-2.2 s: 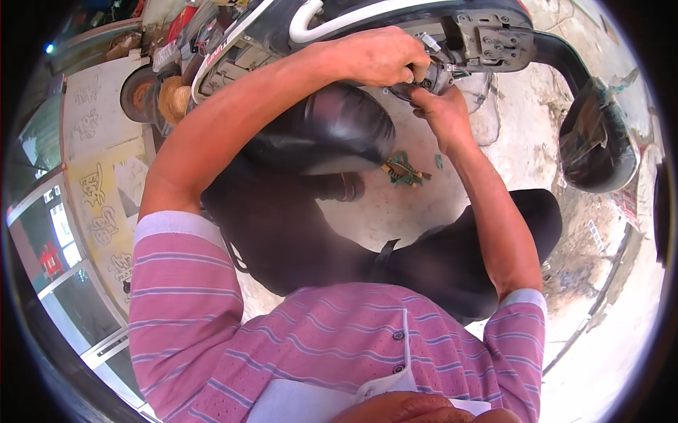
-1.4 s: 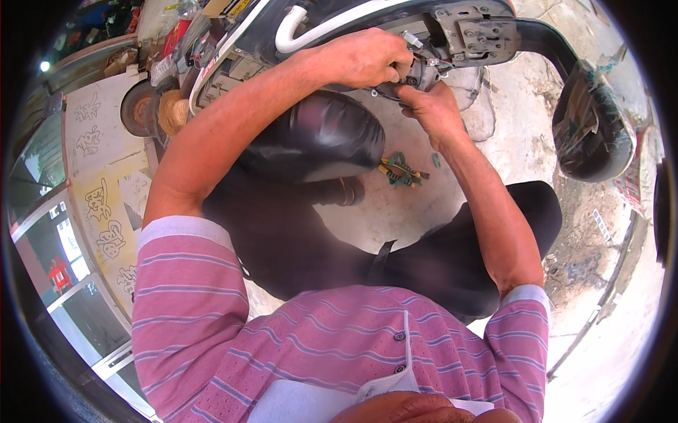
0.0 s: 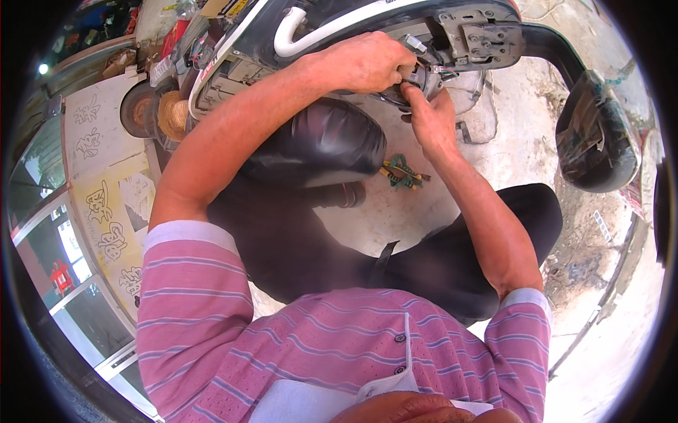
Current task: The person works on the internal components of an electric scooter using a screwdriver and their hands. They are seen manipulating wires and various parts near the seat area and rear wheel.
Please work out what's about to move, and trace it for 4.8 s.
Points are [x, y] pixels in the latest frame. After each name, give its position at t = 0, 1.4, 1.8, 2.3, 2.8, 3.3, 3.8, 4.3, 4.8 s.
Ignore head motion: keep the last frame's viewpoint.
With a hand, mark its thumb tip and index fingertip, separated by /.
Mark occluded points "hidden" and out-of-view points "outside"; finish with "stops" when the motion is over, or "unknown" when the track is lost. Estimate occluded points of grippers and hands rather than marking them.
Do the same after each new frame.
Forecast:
dark wire with ring terminal: [379, 96] [379, 96] [379, 96] [371, 88] [363, 80] [366, 89] [393, 76] [404, 80] [404, 81]
left hand: [397, 75]/[398, 71] [377, 68]/[380, 60] [383, 61]/[382, 58] [398, 56]/[393, 54] [357, 85]/[372, 75] [358, 83]/[366, 74] [385, 74]/[392, 67] [390, 80]/[393, 74] [390, 79]/[388, 75]

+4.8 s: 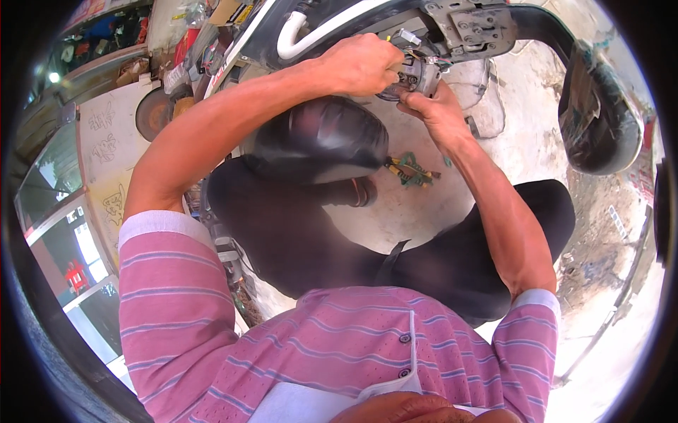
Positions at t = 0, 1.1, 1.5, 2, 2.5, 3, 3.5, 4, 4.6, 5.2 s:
left hand: [389, 74]/[387, 71] [388, 69]/[386, 63] [391, 72]/[387, 65] [391, 69]/[388, 63] [389, 68]/[390, 62] [393, 69]/[395, 64] [391, 72]/[396, 60] [382, 65]/[392, 63] [385, 70]/[390, 66] [391, 73]/[397, 69]
right hand: [405, 92]/[406, 79] [395, 84]/[393, 80] [397, 83]/[394, 77] [397, 83]/[395, 77] [397, 84]/[395, 78] [398, 84]/[395, 79] [398, 84]/[396, 77] [400, 85]/[397, 80] [405, 102]/[408, 94] [402, 143]/[406, 130]

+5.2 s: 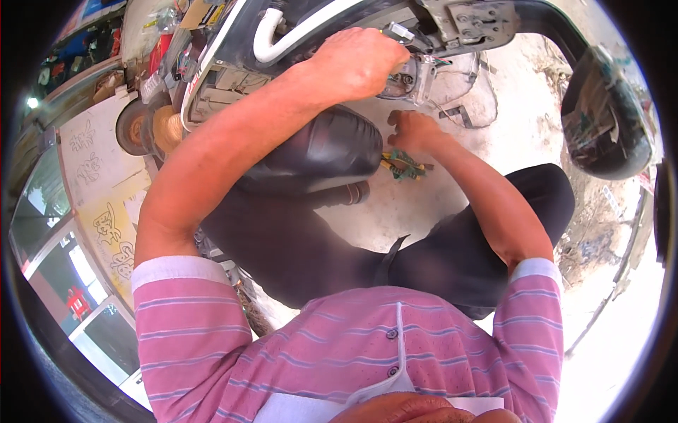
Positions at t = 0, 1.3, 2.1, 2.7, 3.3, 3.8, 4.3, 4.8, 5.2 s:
yellow-handled screwdriver: [386, 165] hidden [501, 259] [417, 86] [408, 54] [407, 53] [364, 80] [354, 93] [331, 85]
left hand: [381, 70]/[388, 66] [386, 68]/[395, 69] [390, 66]/[404, 64] [397, 61]/[410, 58] [411, 56]/[412, 53] [408, 58]/[413, 52] [408, 60]/[418, 55] [424, 54]/[433, 54] [417, 51]/[440, 47]
right hand: [393, 139]/[397, 125] [388, 149]/[392, 150] [463, 213]/[484, 182] [412, 73]/[441, 55] [400, 54]/[421, 39] [400, 59]/[420, 37] [387, 80]/[396, 25] [380, 74]/[399, 14] [361, 60]/[371, 32]

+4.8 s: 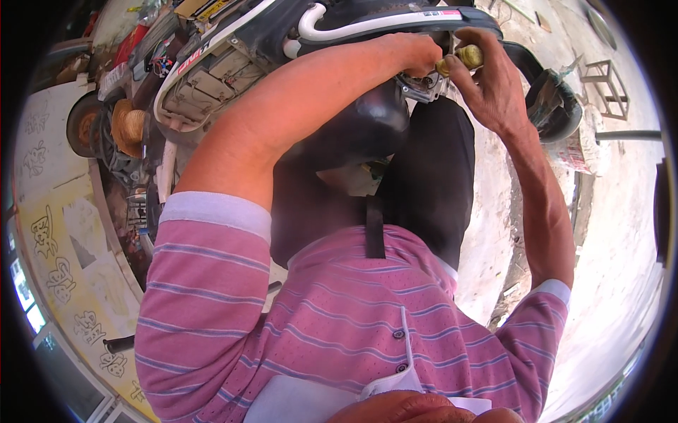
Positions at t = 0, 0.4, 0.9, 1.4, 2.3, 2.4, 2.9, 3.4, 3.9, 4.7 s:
yellow-handled screwdriver: [458, 60] [442, 52] [437, 48] [439, 48] [425, 45] [425, 43] [417, 37] [407, 32] [398, 30] [414, 36]
left hand: [425, 66]/[428, 67] [421, 63]/[436, 63] [395, 71]/[396, 70] [393, 79]/[391, 78] [391, 66]/[393, 64] [395, 68]/[396, 66] [403, 73]/[401, 71] [392, 73]/[397, 73] stops
right hand: [452, 59]/[466, 33] [436, 50]/[449, 36] [428, 42]/[447, 31] [431, 46]/[451, 35] [423, 34]/[443, 23] [423, 31]/[445, 21] [413, 26]/[425, 18] [392, 18]/[417, 3] [389, 24]/[419, 11] [407, 23]/[421, 8]

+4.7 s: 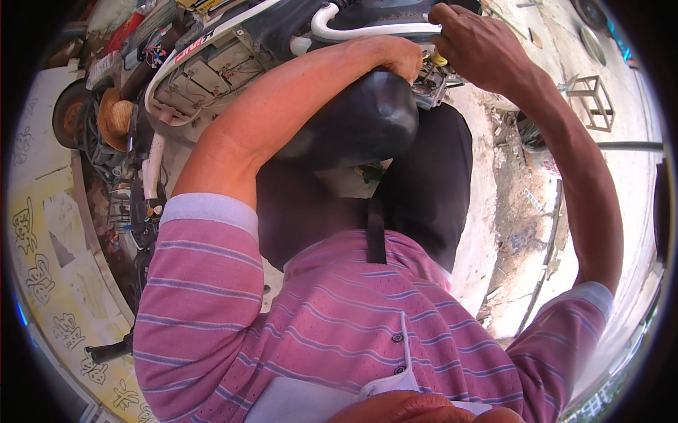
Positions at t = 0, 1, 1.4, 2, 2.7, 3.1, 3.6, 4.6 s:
yellow-handled screwdriver: [440, 49] [433, 48] [439, 45] [442, 43] [442, 40] [440, 34] [413, 30] [421, 60]
left hand: [403, 84]/[408, 82] [399, 84]/[407, 82] [402, 84]/[407, 79] [403, 81]/[407, 78] [406, 77]/[406, 74] [415, 71]/[418, 71] [429, 27]/[415, 11] [421, 64]/[428, 47]
right hand: [436, 36]/[449, 24] [440, 36]/[454, 27] [448, 33]/[458, 33] [436, 40]/[451, 26] [447, 32]/[470, 30] [432, 40]/[446, 23] [428, 62]/[443, 47] [412, 90]/[425, 90]

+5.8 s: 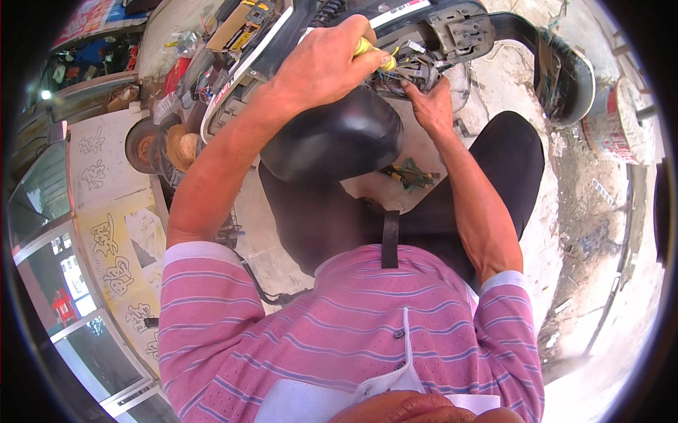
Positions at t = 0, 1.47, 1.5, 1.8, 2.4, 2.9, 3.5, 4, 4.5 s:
yellow-handled screwdriver: [374, 54] [386, 41] [387, 41] [391, 43] [386, 47] [375, 49] [386, 46] stops
left hand: [384, 59]/[370, 43] [401, 40]/[392, 26] [400, 40]/[390, 25] [395, 35]/[408, 15] [394, 53]/[407, 19] [387, 46]/[396, 17] [391, 50]/[397, 22] [398, 59]/[385, 23] [405, 62]/[399, 30]

